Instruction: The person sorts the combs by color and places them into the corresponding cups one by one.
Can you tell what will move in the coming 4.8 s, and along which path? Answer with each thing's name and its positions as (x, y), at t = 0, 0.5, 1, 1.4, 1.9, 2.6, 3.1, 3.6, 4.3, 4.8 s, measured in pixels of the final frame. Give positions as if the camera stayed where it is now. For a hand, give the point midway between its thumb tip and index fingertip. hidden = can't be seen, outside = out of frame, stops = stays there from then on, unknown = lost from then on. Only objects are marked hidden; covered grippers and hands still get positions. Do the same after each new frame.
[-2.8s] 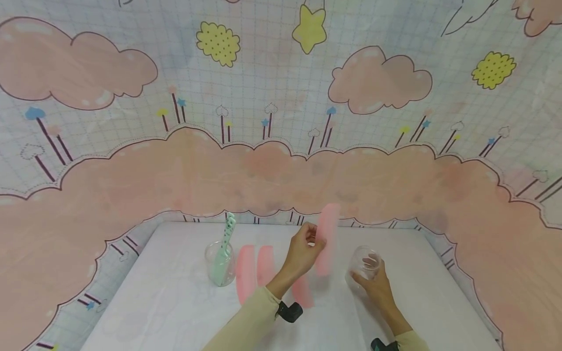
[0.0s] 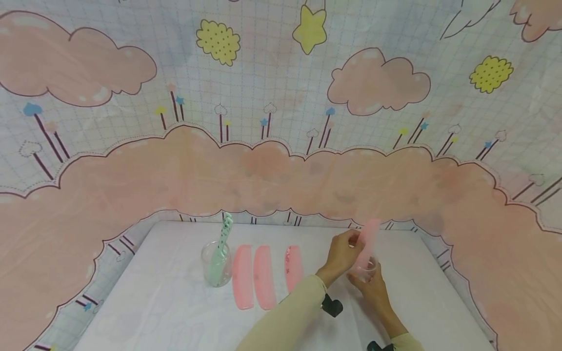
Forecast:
left hand: (358, 239) (354, 244) (354, 244) (349, 237) (339, 233) (322, 239) (299, 244) (280, 250) (280, 256) (285, 261)

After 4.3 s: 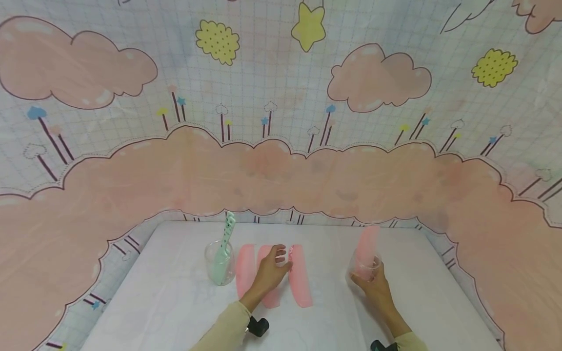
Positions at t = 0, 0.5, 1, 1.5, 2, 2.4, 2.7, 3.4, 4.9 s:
pink comb with flower print: (299, 276) (299, 276) (302, 275) (310, 277) (312, 276) (312, 279) (306, 282) (299, 280) (322, 243)
left hand: (283, 254) (288, 260) (293, 263) (306, 266) (309, 269) (308, 268) (303, 264) (298, 262) (300, 237)

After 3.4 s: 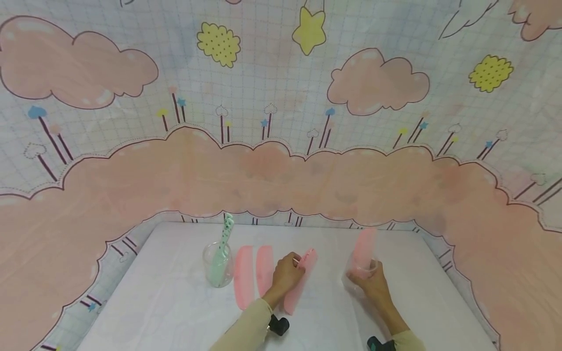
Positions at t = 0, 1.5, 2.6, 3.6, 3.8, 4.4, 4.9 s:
pink comb with flower print: (300, 281) (306, 250) (332, 236) (359, 232) (363, 233) (363, 238) (364, 244)
left hand: (296, 264) (299, 239) (323, 227) (348, 224) (351, 224) (353, 229) (353, 234)

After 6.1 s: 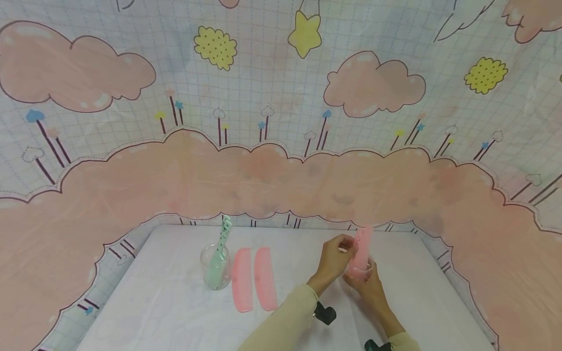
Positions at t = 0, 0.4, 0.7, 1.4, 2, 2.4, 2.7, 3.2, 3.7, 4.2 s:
plain pink comb: (241, 280) (241, 280) (241, 280) (241, 280) (241, 280) (241, 280) (241, 280) (241, 280) (241, 280) (250, 259)
left hand: (351, 244) (349, 247) (348, 246) (338, 238) (319, 238) (295, 242) (278, 246) (263, 256) (252, 265) (252, 268)

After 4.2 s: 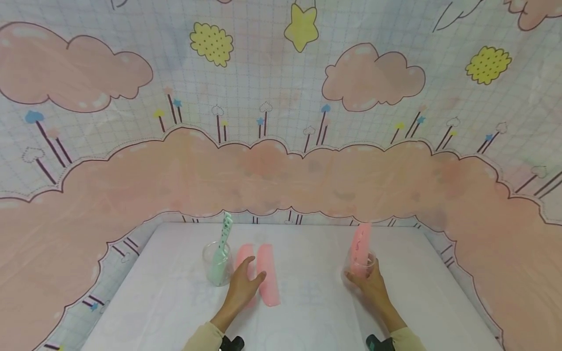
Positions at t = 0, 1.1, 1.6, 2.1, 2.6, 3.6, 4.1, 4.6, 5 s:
plain pink comb: (245, 255) (261, 262) (263, 263) (258, 277) (254, 282) (250, 273) (256, 261) (265, 258) (279, 251)
left hand: (254, 265) (259, 253) (260, 255) (257, 257) (258, 252) (258, 246) (264, 240) (277, 236) (287, 231)

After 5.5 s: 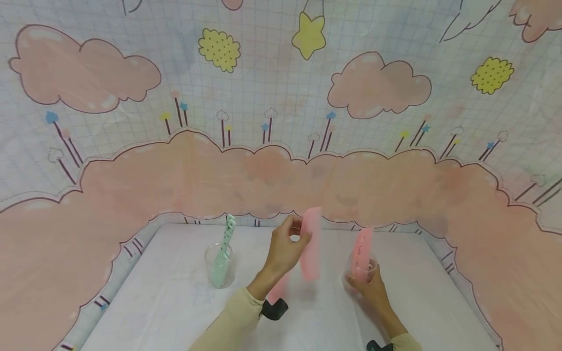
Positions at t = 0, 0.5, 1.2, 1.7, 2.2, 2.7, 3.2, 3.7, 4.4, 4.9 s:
plain pink comb: (310, 244) (321, 238) (338, 239) (352, 235) (360, 233) (364, 240) (363, 246) (364, 250) (364, 254) (364, 257)
left hand: (304, 229) (312, 224) (330, 224) (343, 222) (351, 220) (356, 224) (355, 230) (355, 236) (357, 242) (357, 247)

